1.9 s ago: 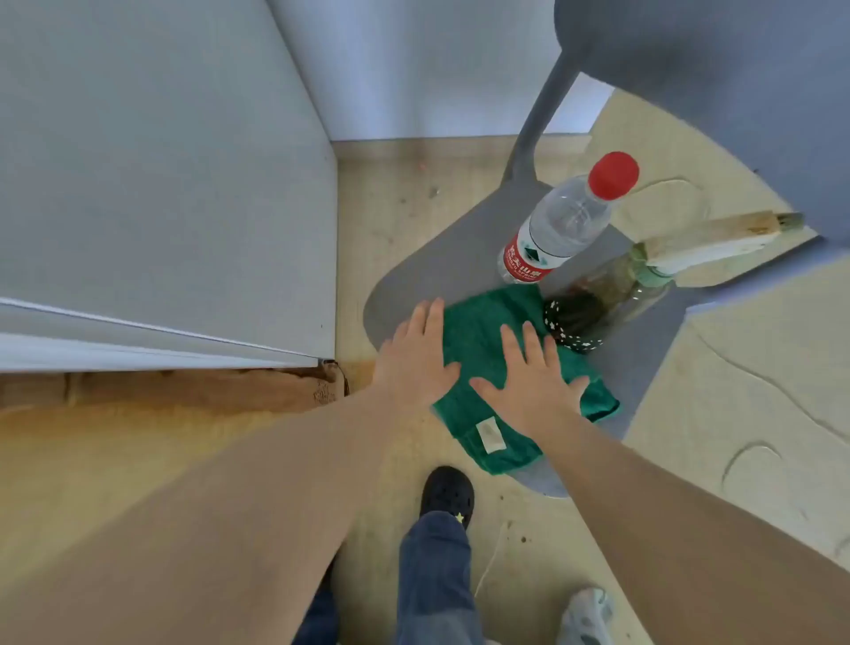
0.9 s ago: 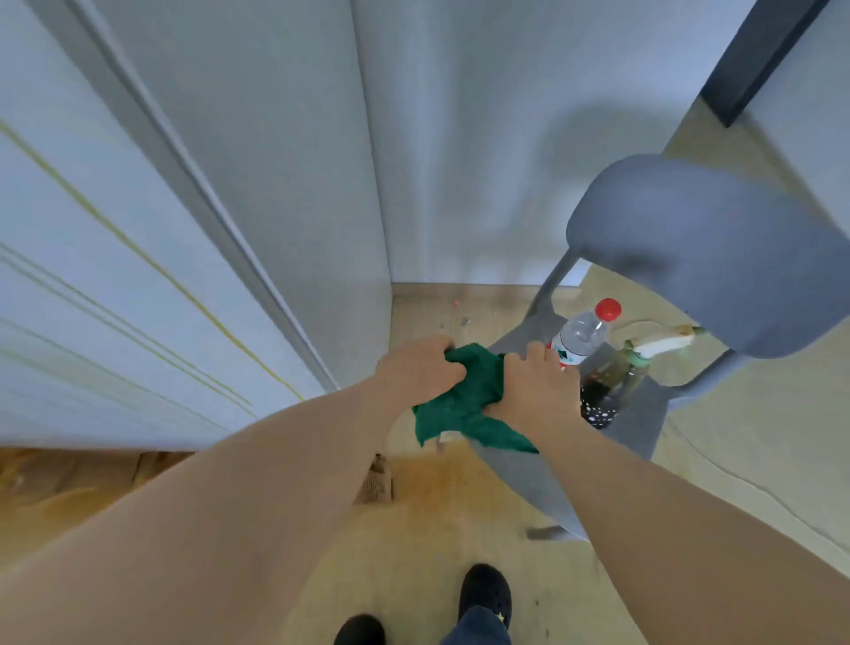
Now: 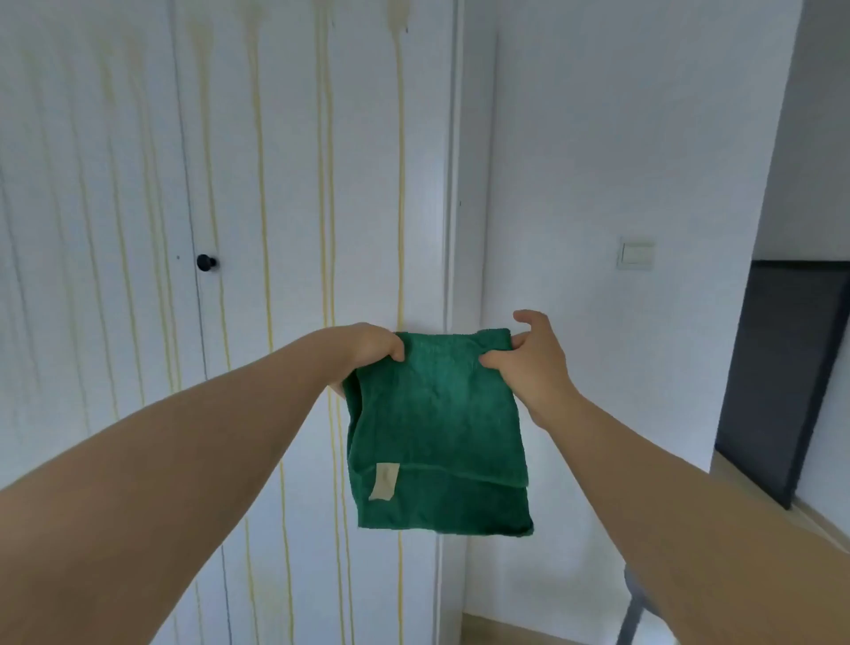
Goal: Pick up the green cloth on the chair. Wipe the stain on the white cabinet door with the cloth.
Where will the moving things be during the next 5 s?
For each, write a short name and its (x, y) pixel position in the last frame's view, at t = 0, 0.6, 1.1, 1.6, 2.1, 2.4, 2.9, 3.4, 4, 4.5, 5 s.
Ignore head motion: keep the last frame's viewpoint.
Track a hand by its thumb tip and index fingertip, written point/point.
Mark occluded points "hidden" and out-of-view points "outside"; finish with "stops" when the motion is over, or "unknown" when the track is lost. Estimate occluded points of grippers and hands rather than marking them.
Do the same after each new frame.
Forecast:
green cloth: (438, 428) (275, 229) (245, 112) outside (443, 27) (453, 1) (400, 36) outside outside outside (224, 11)
left hand: (400, 361)/(396, 368) (275, 167)/(286, 176) outside/(237, 38) (267, 31)/outside (299, 34)/outside (290, 26)/outside (294, 34)/outside (289, 27)/(302, 22) (270, 26)/(289, 33) (169, 29)/outside (106, 2)/outside
right hand: (479, 358)/(506, 309) (241, 186)/(268, 136) (257, 115)/(205, 34) outside (373, 20)/outside outside (343, 52)/(339, 26) outside outside outside (182, 28)/outside

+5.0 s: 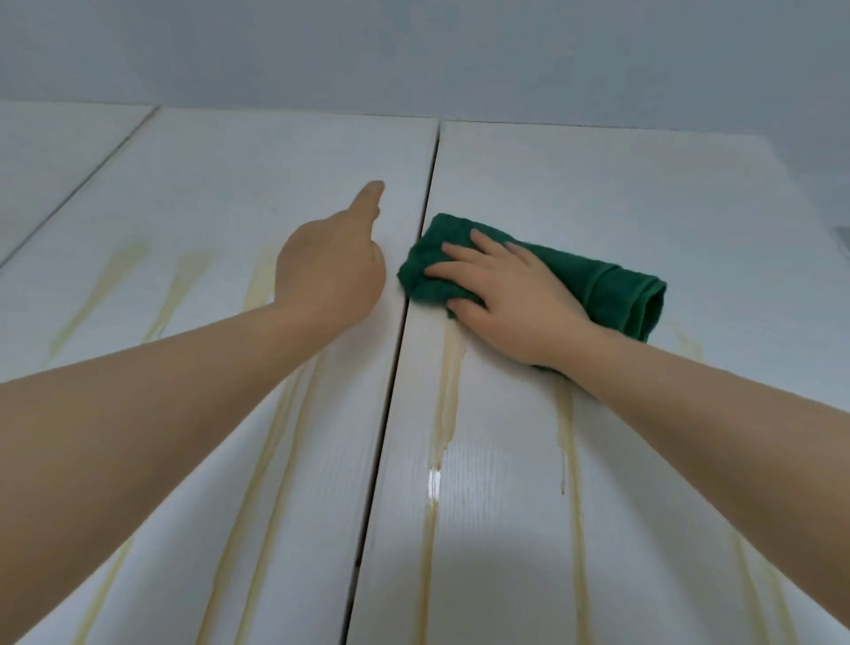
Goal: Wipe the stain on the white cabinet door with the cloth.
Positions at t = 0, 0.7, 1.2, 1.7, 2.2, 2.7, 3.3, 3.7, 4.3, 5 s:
green cloth: (531, 283) (501, 321) (632, 310) (783, 344) outside outside (799, 329) (668, 317) (553, 385) (623, 359)
left hand: (352, 235)/(373, 170) (343, 269)/(360, 215) (417, 289)/(436, 245) (515, 303)/(524, 253) (611, 319)/(613, 271) (655, 345)/(643, 297) (477, 328)/(472, 284) (396, 333)/(432, 284) (383, 372)/(417, 309) (401, 374)/(439, 329)
right hand: (446, 288)/(420, 251) (408, 334)/(380, 300) (543, 282)/(527, 243) (677, 305)/(657, 264) (807, 328)/(783, 282) (800, 338)/(786, 289) (682, 321)/(648, 284) (562, 314)/(538, 287) (461, 411)/(438, 406) (529, 360)/(502, 348)

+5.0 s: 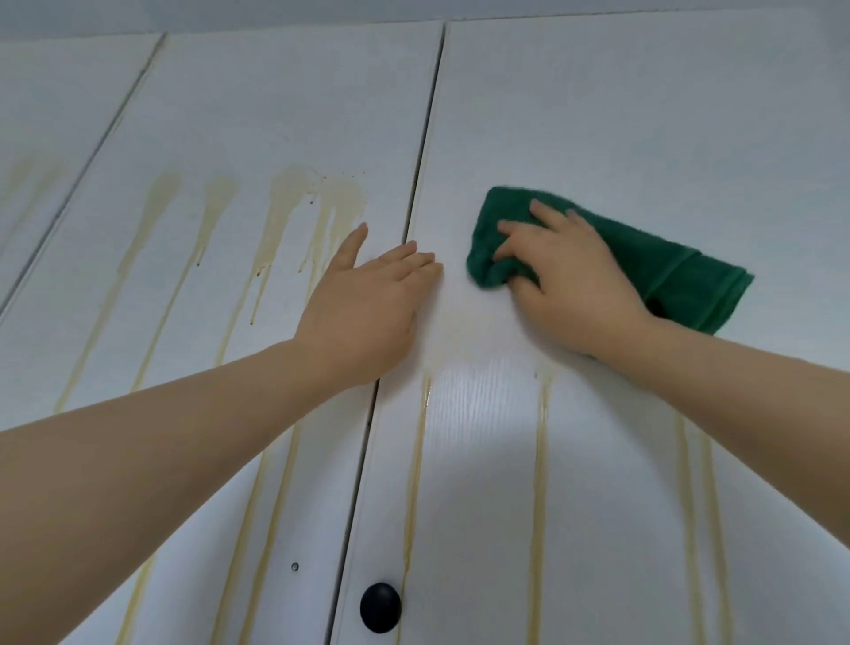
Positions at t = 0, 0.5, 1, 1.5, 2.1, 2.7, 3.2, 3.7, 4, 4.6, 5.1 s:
green cloth: (604, 266) (665, 337) (830, 295) outside outside outside outside outside outside outside outside
left hand: (401, 284)/(436, 245) (470, 308)/(489, 280) (524, 316)/(538, 296) (647, 343)/(625, 303) (720, 460)/(646, 322) (700, 544)/(648, 340) (698, 538)/(642, 359) (706, 551)/(650, 359) (724, 538)/(661, 353) (707, 546)/(658, 367) (709, 550)/(660, 368)
right hand: (517, 270)/(495, 261) (595, 375)/(563, 371) (713, 279)/(688, 259) (748, 334)/(715, 309) (836, 337)/(813, 304) outside/(802, 416) outside/(820, 389) (841, 440)/(806, 404) (845, 405)/(819, 385) (790, 482)/(774, 430) (795, 390)/(772, 338)

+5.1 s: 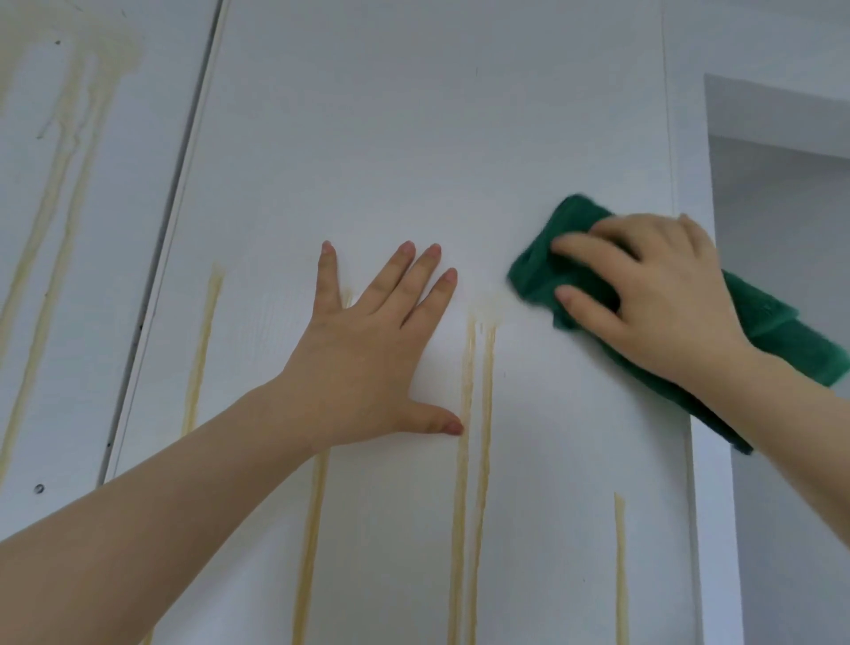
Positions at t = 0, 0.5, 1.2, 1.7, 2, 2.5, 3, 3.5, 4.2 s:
green cloth: (671, 317) (633, 317) (594, 306) (487, 312) (486, 281) (393, 307) (317, 352) (328, 364) (397, 365)
left hand: (469, 420)/(449, 261) (472, 414)/(451, 251) (349, 335)/(325, 245) (299, 345)/(291, 278) (235, 315)/(220, 241) (177, 345)/(129, 265) (111, 334)/(129, 276) (100, 341)/(129, 289) (162, 397)/(185, 324)
right hand: (563, 284)/(560, 241) (542, 256)/(547, 205) (499, 249)/(510, 202) (370, 285)/(366, 235) (376, 245)/(370, 203) (270, 305)/(260, 256) (204, 392)/(182, 359) (222, 406)/(197, 392) (306, 406)/(274, 393)

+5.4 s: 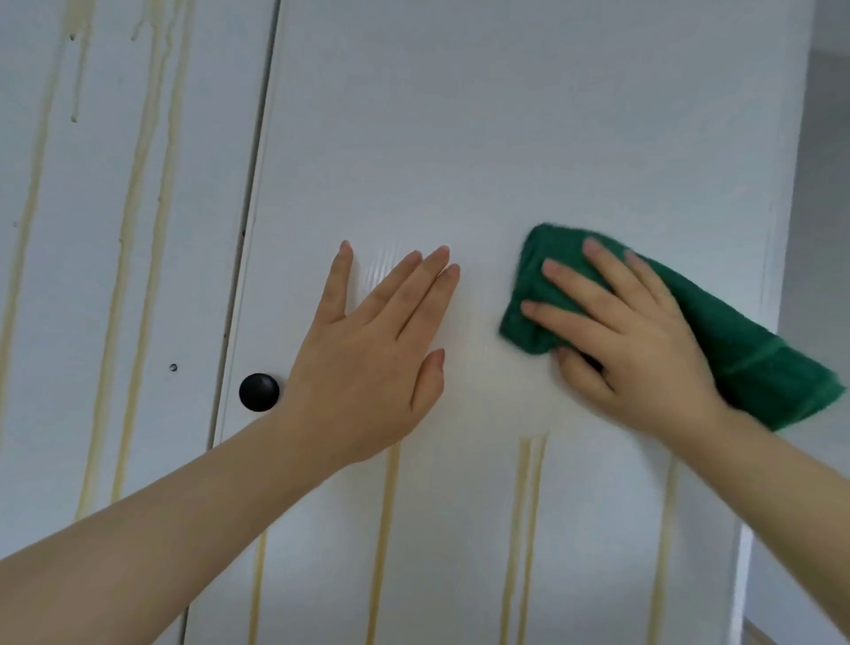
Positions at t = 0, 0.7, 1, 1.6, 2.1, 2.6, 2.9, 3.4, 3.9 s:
green cloth: (653, 330) (751, 369) (726, 443) (737, 460) (716, 582) (720, 497) (690, 539) (652, 460) (626, 439)
left hand: (432, 337)/(436, 264) (502, 379)/(508, 310) (515, 387)/(514, 318) (503, 420)/(496, 347) (500, 429)/(490, 355) (498, 431)/(491, 355) (486, 437)/(487, 362) (457, 448)/(463, 373) (393, 444)/(398, 365)
right hand: (556, 324)/(527, 291) (648, 344)/(628, 298) (626, 423)/(611, 376) (658, 408)/(659, 356) (624, 524)/(624, 469) (632, 438)/(632, 385) (595, 495)/(591, 440) (565, 417)/(551, 367) (544, 396)/(535, 344)

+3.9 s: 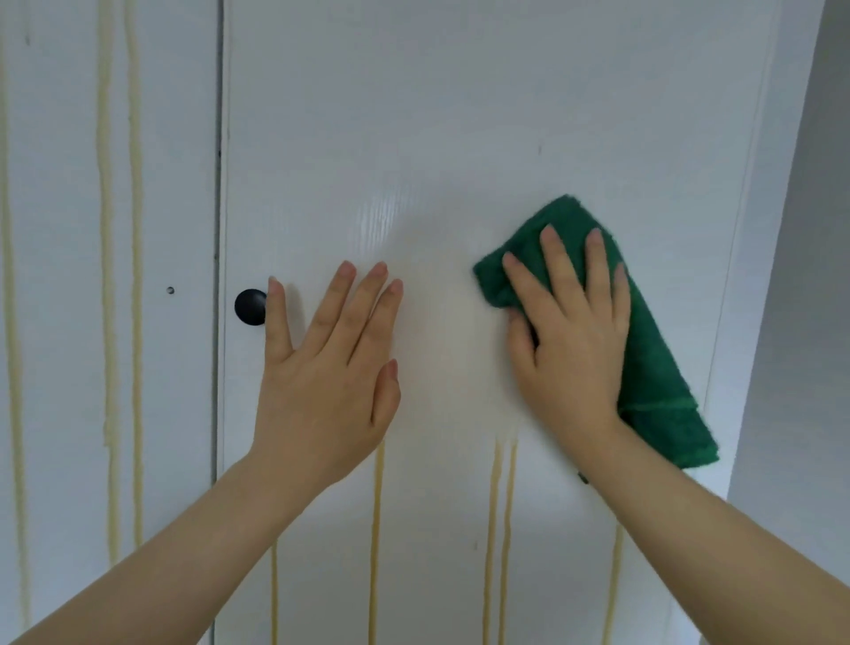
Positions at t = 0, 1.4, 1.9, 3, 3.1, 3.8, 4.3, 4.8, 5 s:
green cloth: (598, 332) (383, 412) (404, 386) (676, 366) (666, 430) (668, 495) (653, 570) (640, 634) (640, 513)
left hand: (380, 347)/(380, 275) (175, 362)/(179, 282) (192, 383)/(197, 306) (469, 454)/(466, 373) (468, 485)/(468, 400) (471, 497)/(472, 417) (466, 503)/(466, 424) (463, 540)/(445, 451) (465, 511)/(432, 430)
right hand: (522, 299)/(514, 251) (300, 433)/(282, 418) (316, 394)/(300, 377) (602, 328)/(598, 286) (596, 400)/(592, 356) (613, 453)/(622, 408) (598, 520)/(611, 474) (573, 587)/(585, 542) (590, 464)/(601, 419)

